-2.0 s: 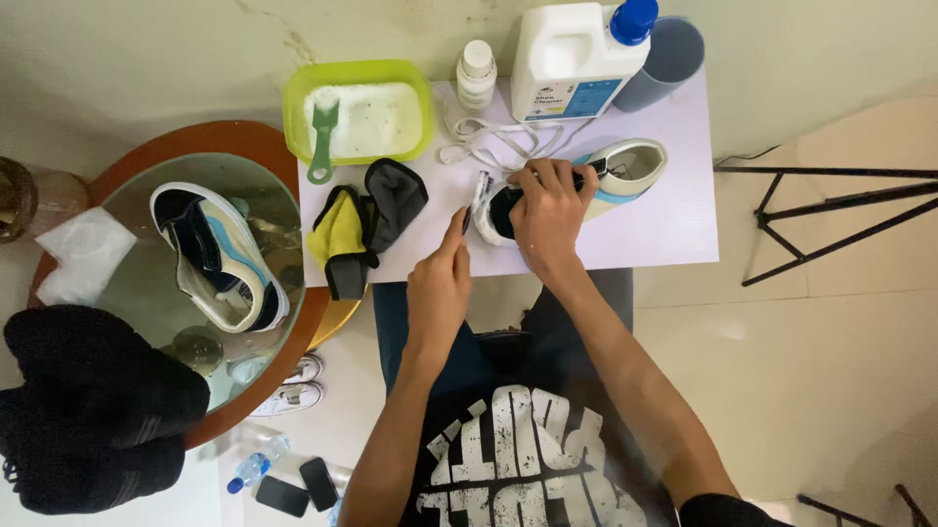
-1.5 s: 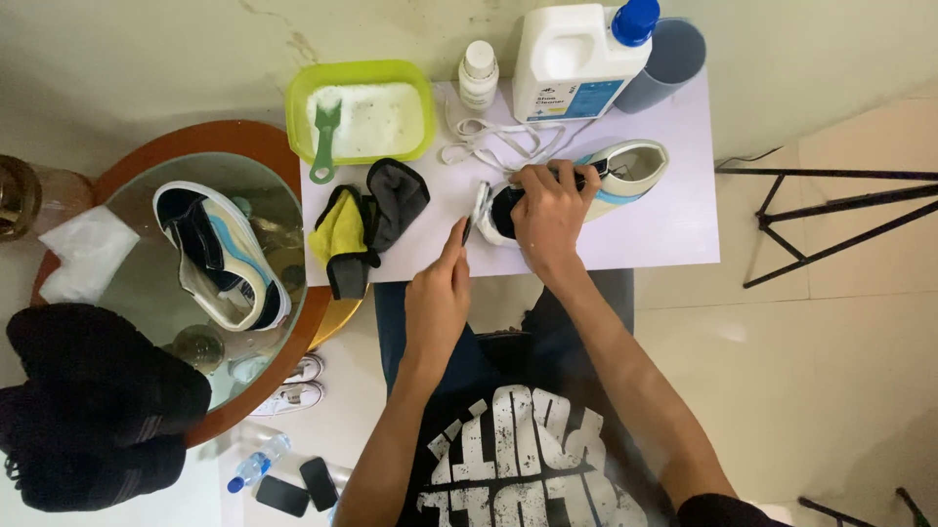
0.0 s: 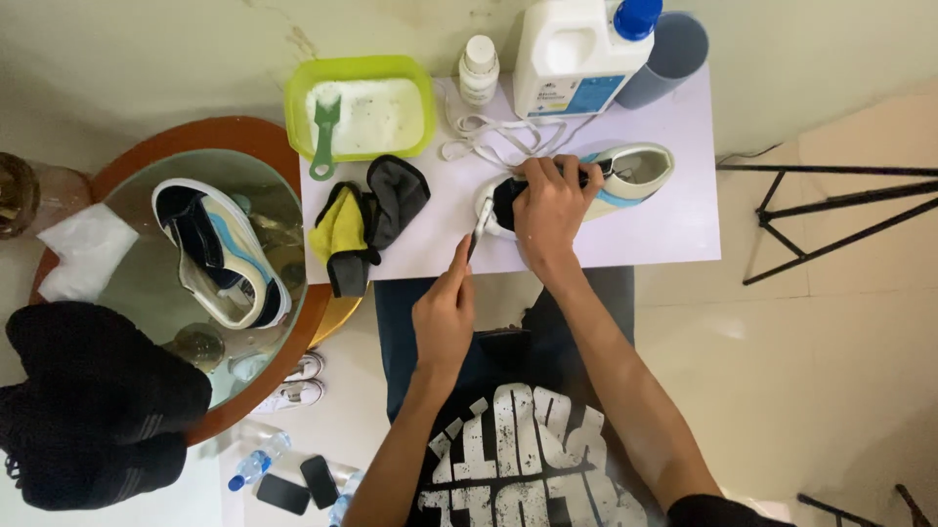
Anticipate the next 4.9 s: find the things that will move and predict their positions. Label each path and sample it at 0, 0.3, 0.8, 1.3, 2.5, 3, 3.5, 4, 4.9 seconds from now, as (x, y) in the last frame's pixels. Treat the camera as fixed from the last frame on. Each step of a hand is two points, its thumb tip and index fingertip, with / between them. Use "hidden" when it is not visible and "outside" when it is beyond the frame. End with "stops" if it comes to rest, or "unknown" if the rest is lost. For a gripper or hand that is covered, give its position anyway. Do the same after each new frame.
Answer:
black and white toothbrush: (475, 240) (470, 239) (475, 232) (486, 258) (472, 206) (470, 207) (466, 214) (469, 212) (475, 192)
left hand: (465, 275)/(467, 239) (461, 278)/(461, 243) (469, 269)/(470, 233) (476, 294)/(479, 259) (461, 240)/(464, 206) (459, 239)/(463, 208) (454, 245)/(458, 214) (457, 243)/(461, 209) (462, 213)/(471, 189)

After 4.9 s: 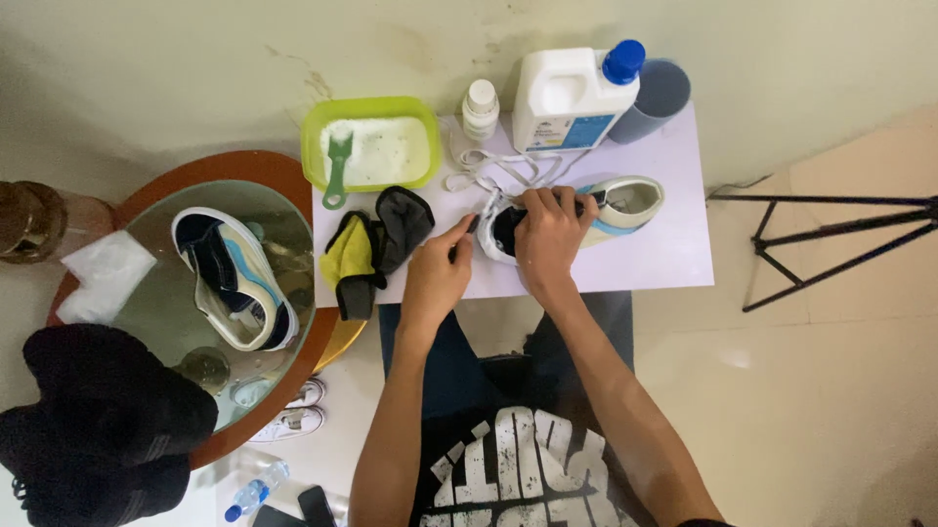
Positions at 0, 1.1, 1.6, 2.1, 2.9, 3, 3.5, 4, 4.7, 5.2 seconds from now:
black and white toothbrush: (478, 220) (466, 258) (475, 271) (488, 281) (479, 252) (488, 271) (479, 260) (476, 235) (473, 250) (478, 231)
left hand: (466, 239)/(474, 216) (455, 280)/(464, 252) (466, 304)/(469, 274) (482, 314)/(482, 283) (473, 277)/(473, 241) (479, 307)/(479, 274) (474, 292)/(472, 260) (468, 265)/(469, 234) (466, 281)/(466, 248) (471, 259)/(471, 227)

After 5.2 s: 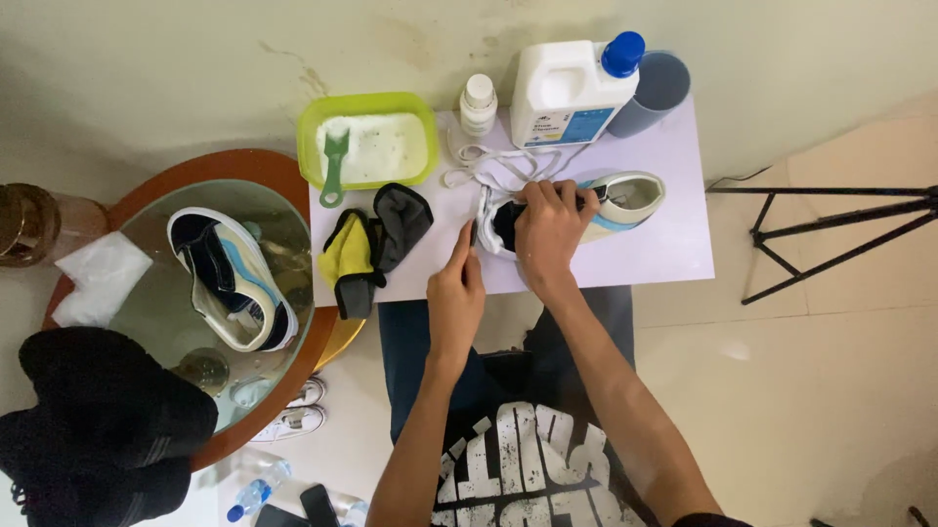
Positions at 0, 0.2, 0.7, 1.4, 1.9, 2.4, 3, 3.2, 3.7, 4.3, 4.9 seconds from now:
black, cream and blue sneaker: (573, 214) (571, 213) (572, 215) (571, 213) (572, 213) (571, 215) (571, 216) (571, 215) (570, 212) (549, 216) (553, 212)
black and white toothbrush: (475, 227) (473, 265) (483, 259) (478, 271) (476, 229) (475, 236) (426, 249) (377, 169) (377, 164) (376, 172) (376, 172)
yellow and grey cloth: (372, 244) (372, 244) (372, 244) (372, 244) (372, 244) (372, 244) (372, 244) (372, 244) (372, 244) (396, 248) (444, 278)
left hand: (468, 256)/(467, 223) (467, 302)/(465, 268) (479, 294)/(476, 260) (473, 305)/(470, 271) (471, 262)/(469, 228) (468, 268)/(466, 236) (428, 282)/(421, 248) (370, 202)/(352, 168) (372, 210)/(351, 192) (410, 250)/(387, 217) (462, 267)/(484, 233)
right hand: (541, 198)/(521, 205) (540, 195)/(521, 204) (539, 194)/(520, 204) (540, 194)/(521, 204) (538, 200)/(519, 204) (539, 197)/(520, 203) (540, 198)/(521, 207) (538, 201)/(522, 206) (537, 199)/(519, 203) (513, 220)/(497, 234) (521, 210)/(496, 194)

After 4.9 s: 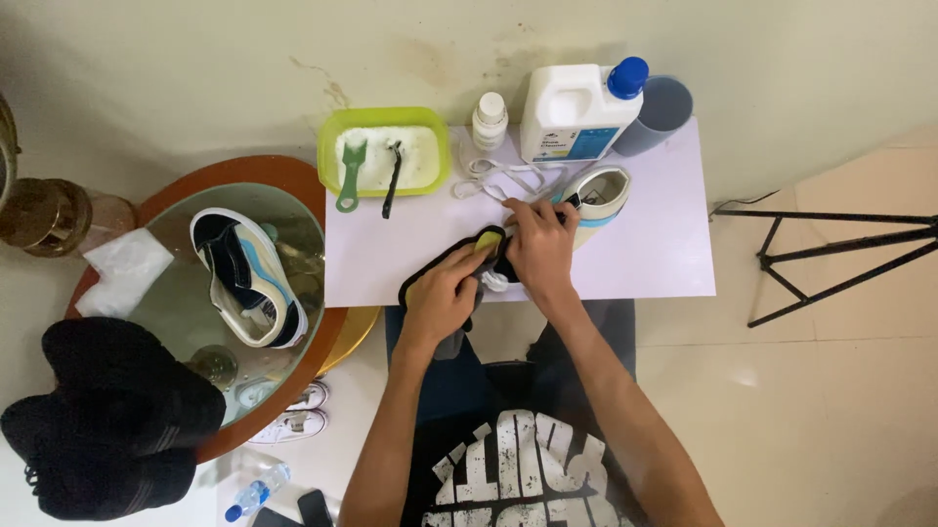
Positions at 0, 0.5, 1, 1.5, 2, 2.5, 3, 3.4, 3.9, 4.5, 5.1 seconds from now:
black, cream and blue sneaker: (560, 225) (563, 234) (564, 234) (566, 236) (565, 235) (564, 237) (565, 234) (562, 236) (561, 244) (548, 249) (540, 248)
yellow and grey cloth: (453, 283) (454, 267) (458, 264) (461, 264) (469, 265) (453, 277) (447, 284) (436, 270) (437, 257) (445, 259) (435, 262)
left hand: (470, 274)/(493, 243) (491, 275)/(498, 233) (497, 246)/(506, 212) (480, 238)/(505, 208) (470, 226)/(489, 204) (438, 240)/(454, 228) (473, 267)/(484, 260) (432, 236)/(446, 229) (507, 284)/(481, 264) (482, 253)/(478, 229) (404, 194)/(387, 185)
right hand: (529, 222)/(506, 206) (539, 213)/(520, 198) (528, 214)/(523, 199) (537, 217)/(520, 199) (536, 225)/(523, 200) (538, 223)/(521, 202) (540, 223)/(522, 204) (544, 222)/(520, 214) (547, 235)/(521, 242) (549, 246)/(550, 221) (503, 255)/(506, 221)

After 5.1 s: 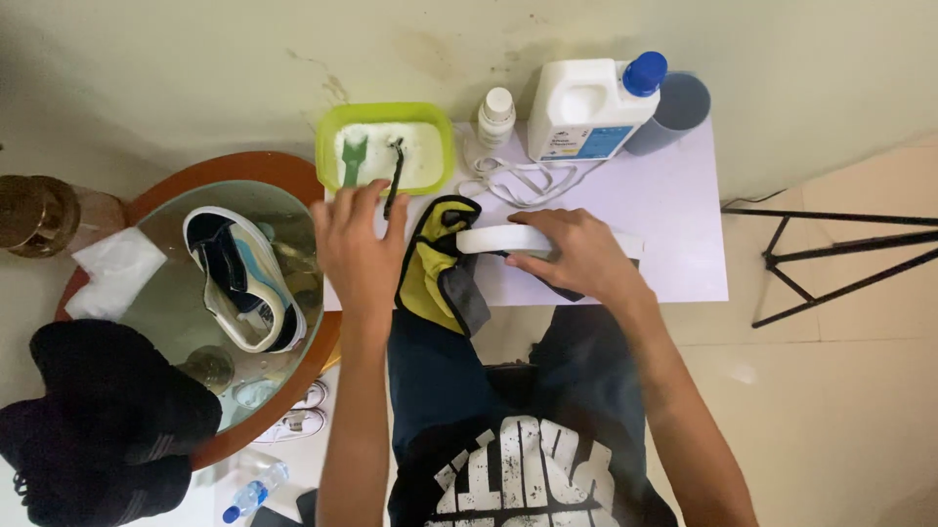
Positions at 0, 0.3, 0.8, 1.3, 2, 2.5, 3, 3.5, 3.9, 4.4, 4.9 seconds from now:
black and white toothbrush: (396, 177) (394, 165) (387, 162) (402, 179) (462, 247) (482, 242) (471, 238) (438, 250) (447, 246) (412, 254) (438, 248)
left hand: (405, 193)/(387, 182) (400, 187)/(388, 188) (370, 193)/(377, 167) (384, 207)/(387, 201) (451, 254)/(433, 258) (476, 243)/(462, 255) (465, 235)/(450, 246) (436, 252)/(419, 260) (445, 250)/(425, 256) (409, 254)/(394, 270) (436, 250)/(422, 263)
right hand: (509, 257)/(512, 220) (505, 256)/(508, 228) (505, 252)/(506, 222) (507, 251)/(506, 219) (521, 243)/(509, 209) (537, 242)/(510, 203) (534, 237)/(513, 201) (532, 236)/(513, 202) (540, 232)/(514, 211) (537, 218)/(518, 214) (531, 218)/(530, 228)

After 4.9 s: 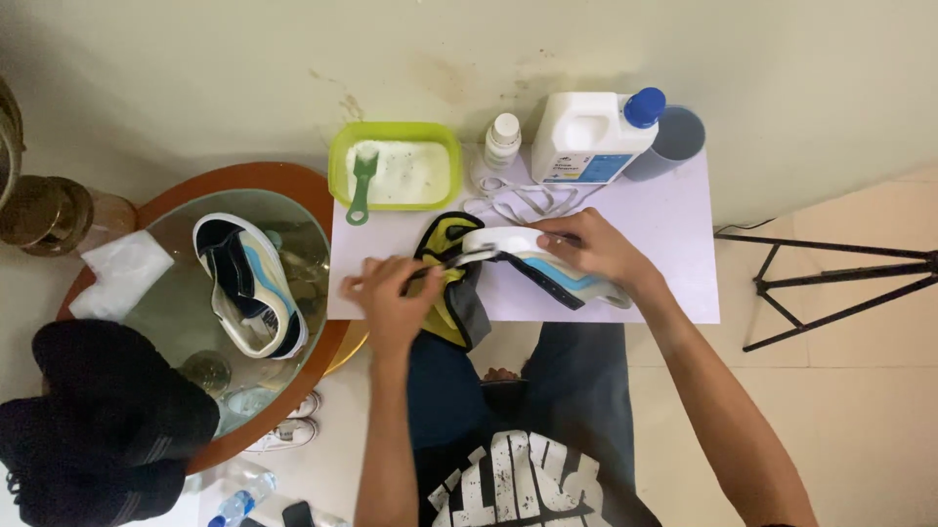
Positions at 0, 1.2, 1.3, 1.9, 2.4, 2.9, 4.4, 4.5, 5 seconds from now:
black and white toothbrush: (446, 263) (424, 256) (428, 250) (490, 235) (513, 236) (506, 230) (427, 253) (439, 250) (500, 253)
left hand: (444, 266)/(430, 278) (421, 252)/(407, 269) (423, 246)/(405, 269) (486, 226)/(456, 246) (512, 228)/(483, 238) (512, 226)/(484, 233) (423, 250)/(416, 272) (430, 248)/(426, 272) (494, 249)/(470, 266)
right hand: (536, 239)/(534, 248) (536, 240)/(533, 250) (537, 245)/(528, 240) (540, 251)/(528, 246) (549, 263)/(527, 226) (553, 264)/(538, 185) (551, 252)/(538, 179) stops

